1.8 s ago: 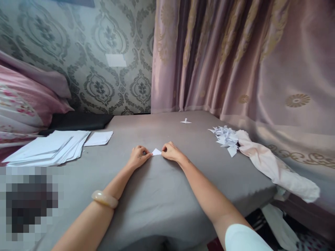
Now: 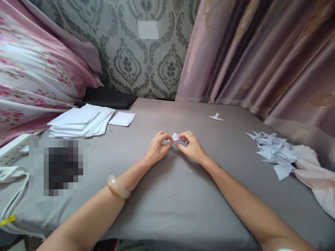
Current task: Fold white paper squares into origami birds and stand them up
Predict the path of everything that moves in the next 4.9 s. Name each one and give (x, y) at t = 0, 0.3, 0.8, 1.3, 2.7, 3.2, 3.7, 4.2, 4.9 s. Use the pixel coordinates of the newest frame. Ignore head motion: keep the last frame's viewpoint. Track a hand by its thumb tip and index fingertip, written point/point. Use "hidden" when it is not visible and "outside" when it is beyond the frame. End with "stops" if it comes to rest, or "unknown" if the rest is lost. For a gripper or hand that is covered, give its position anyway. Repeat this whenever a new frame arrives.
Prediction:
white folded origami paper: (176, 137) (175, 139) (180, 136) (182, 136) (182, 130) (177, 134) (175, 141) (171, 145) (171, 146)
left hand: (173, 142)/(174, 142) (174, 139)/(172, 139) (179, 138)/(176, 138) (180, 134)/(177, 132) (179, 132)/(176, 131) (177, 131)/(176, 131) (176, 140)/(171, 135) (170, 145)/(162, 133) (172, 162)/(170, 157)
right hand: (178, 144)/(178, 140) (179, 143)/(177, 142) (184, 137)/(181, 140) (184, 136)/(182, 139) (187, 134)/(186, 138) (182, 134)/(182, 138) (183, 140)/(184, 136) (180, 146)/(178, 138) (186, 156)/(178, 157)

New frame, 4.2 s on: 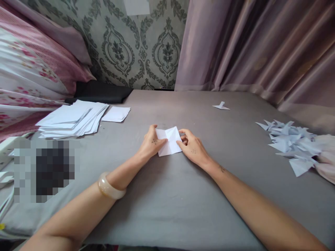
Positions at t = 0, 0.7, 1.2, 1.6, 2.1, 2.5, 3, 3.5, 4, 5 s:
left hand: (168, 139)/(160, 126) (170, 159)/(168, 154) (171, 149)/(167, 152) (172, 146)/(169, 149) (171, 146)/(169, 147) (172, 146)/(169, 147) (171, 147)/(169, 144) (167, 150)/(163, 151) (163, 149)/(165, 151) (169, 149)/(173, 151)
right hand: (179, 141)/(177, 132) (187, 152)/(177, 153) (181, 150)/(181, 153) (181, 148)/(182, 151) (181, 147)/(182, 151) (184, 147)/(185, 149) (182, 149)/(174, 150) (182, 151)/(172, 151) (183, 151)/(171, 150) (191, 153)/(179, 154)

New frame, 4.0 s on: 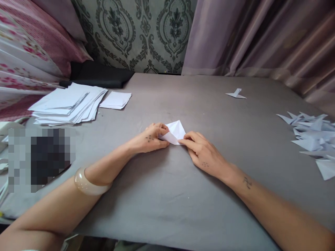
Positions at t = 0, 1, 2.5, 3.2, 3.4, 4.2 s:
white folded origami paper: (174, 132) (179, 133) (179, 135) (175, 121) (178, 129) (177, 124)
left hand: (168, 143)/(170, 145) (174, 143)/(178, 145) (170, 145)/(174, 149) (169, 134)/(173, 131) (173, 141)/(171, 143) (179, 133)/(175, 136)
right hand: (190, 146)/(176, 144) (199, 149)/(185, 149) (195, 144)/(190, 147) (190, 133)/(183, 135) (191, 139)/(185, 141) (189, 136)/(189, 140)

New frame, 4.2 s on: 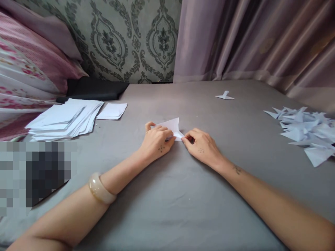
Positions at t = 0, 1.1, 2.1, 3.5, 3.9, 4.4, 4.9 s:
left hand: (174, 136)/(171, 140) (166, 141)/(166, 138) (172, 141)/(178, 143) (174, 145)/(180, 143) (171, 145)/(174, 147) (171, 142)/(174, 144) (173, 144)/(171, 145)
right hand: (184, 139)/(186, 143) (189, 144)/(177, 144) (192, 145)/(180, 144) (186, 150)/(180, 139) (190, 150)/(184, 143) (182, 137)/(183, 136) (187, 144)/(185, 146)

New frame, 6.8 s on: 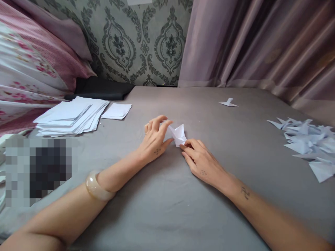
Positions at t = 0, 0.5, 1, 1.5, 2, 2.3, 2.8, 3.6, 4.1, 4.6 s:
left hand: (171, 138)/(173, 126) (177, 146)/(180, 148) (173, 150)/(182, 150) (173, 151)/(187, 149) (176, 151)/(186, 149) (172, 139)/(177, 133) (178, 150)/(173, 150) (179, 144)/(176, 145) (174, 142)/(174, 142) (173, 139)/(170, 139)
right hand: (185, 154)/(177, 149) (186, 154)/(179, 154) (195, 157)/(186, 155) (199, 150)/(194, 155) (190, 144)/(189, 141) (194, 140)/(188, 140) (190, 150)/(188, 151) (193, 149)/(185, 152) (194, 153)/(182, 150) (194, 153)/(181, 147)

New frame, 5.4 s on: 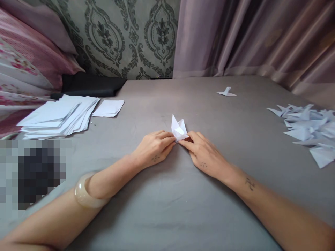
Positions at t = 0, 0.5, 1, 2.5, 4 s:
white folded origami paper: (179, 130) (181, 132) (181, 132) (183, 131) (187, 138)
left hand: (174, 143)/(178, 141) (175, 147)/(178, 145) (171, 145)/(182, 146) (174, 146)/(192, 145) (176, 147)/(190, 135)
right hand: (189, 146)/(178, 145) (197, 151)/(186, 152) (203, 146)/(195, 148) (201, 138)/(195, 138) (194, 133)/(194, 131)

